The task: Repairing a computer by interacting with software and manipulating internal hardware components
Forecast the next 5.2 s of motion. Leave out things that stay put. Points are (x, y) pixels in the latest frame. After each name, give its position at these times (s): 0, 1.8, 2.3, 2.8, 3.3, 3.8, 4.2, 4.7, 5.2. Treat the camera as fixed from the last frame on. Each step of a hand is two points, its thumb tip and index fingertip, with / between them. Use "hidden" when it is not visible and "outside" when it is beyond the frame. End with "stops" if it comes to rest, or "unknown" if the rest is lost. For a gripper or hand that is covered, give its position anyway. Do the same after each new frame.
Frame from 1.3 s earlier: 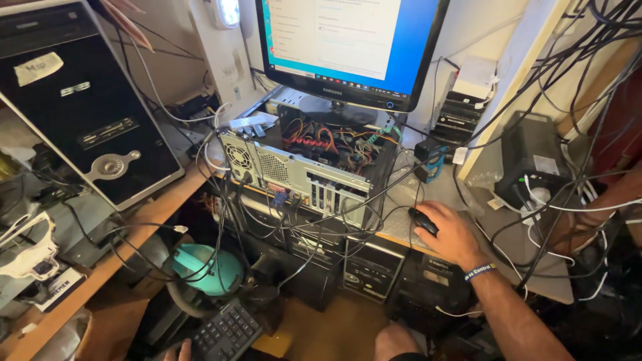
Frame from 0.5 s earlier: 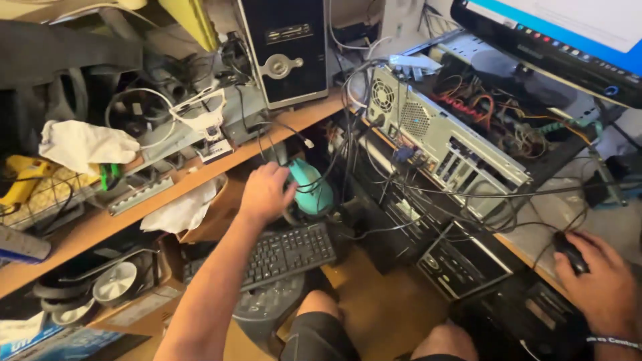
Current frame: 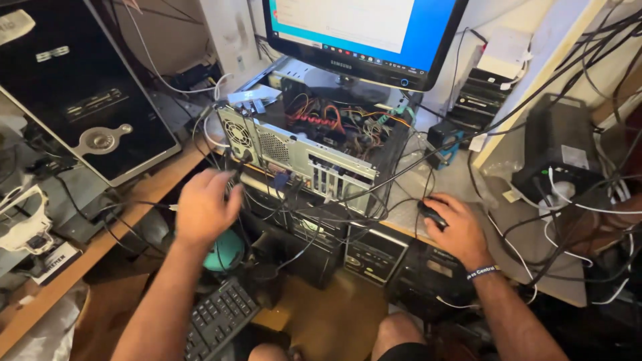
black wired mouse with red accents: (432, 215) (422, 203) (426, 205) (431, 206) (436, 207) (428, 209) (428, 211) stops

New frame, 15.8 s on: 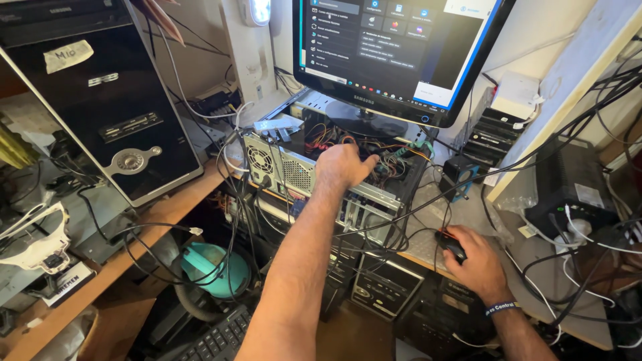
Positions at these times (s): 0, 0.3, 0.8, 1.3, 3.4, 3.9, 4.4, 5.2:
left hand: (377, 160)/(356, 162) (377, 159)/(357, 161) (372, 293)/(373, 270) outside outside unknown
right hand: (442, 251)/(446, 226) (444, 252)/(447, 228) (448, 255)/(449, 230) (449, 256)/(452, 229) outside outside (418, 283)/(417, 274) (448, 248)/(448, 225)

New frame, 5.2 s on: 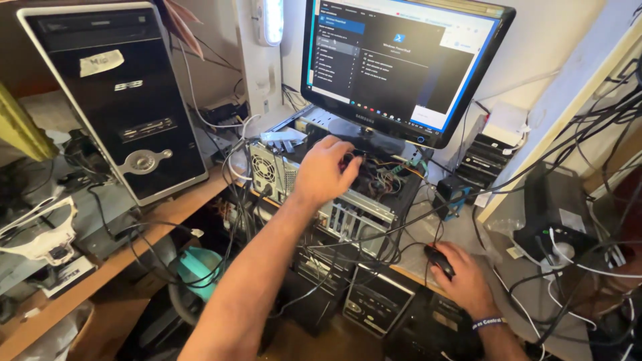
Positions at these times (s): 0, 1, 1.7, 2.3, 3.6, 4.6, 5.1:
left hand: (358, 160)/(353, 150) (370, 161)/(356, 160) stops

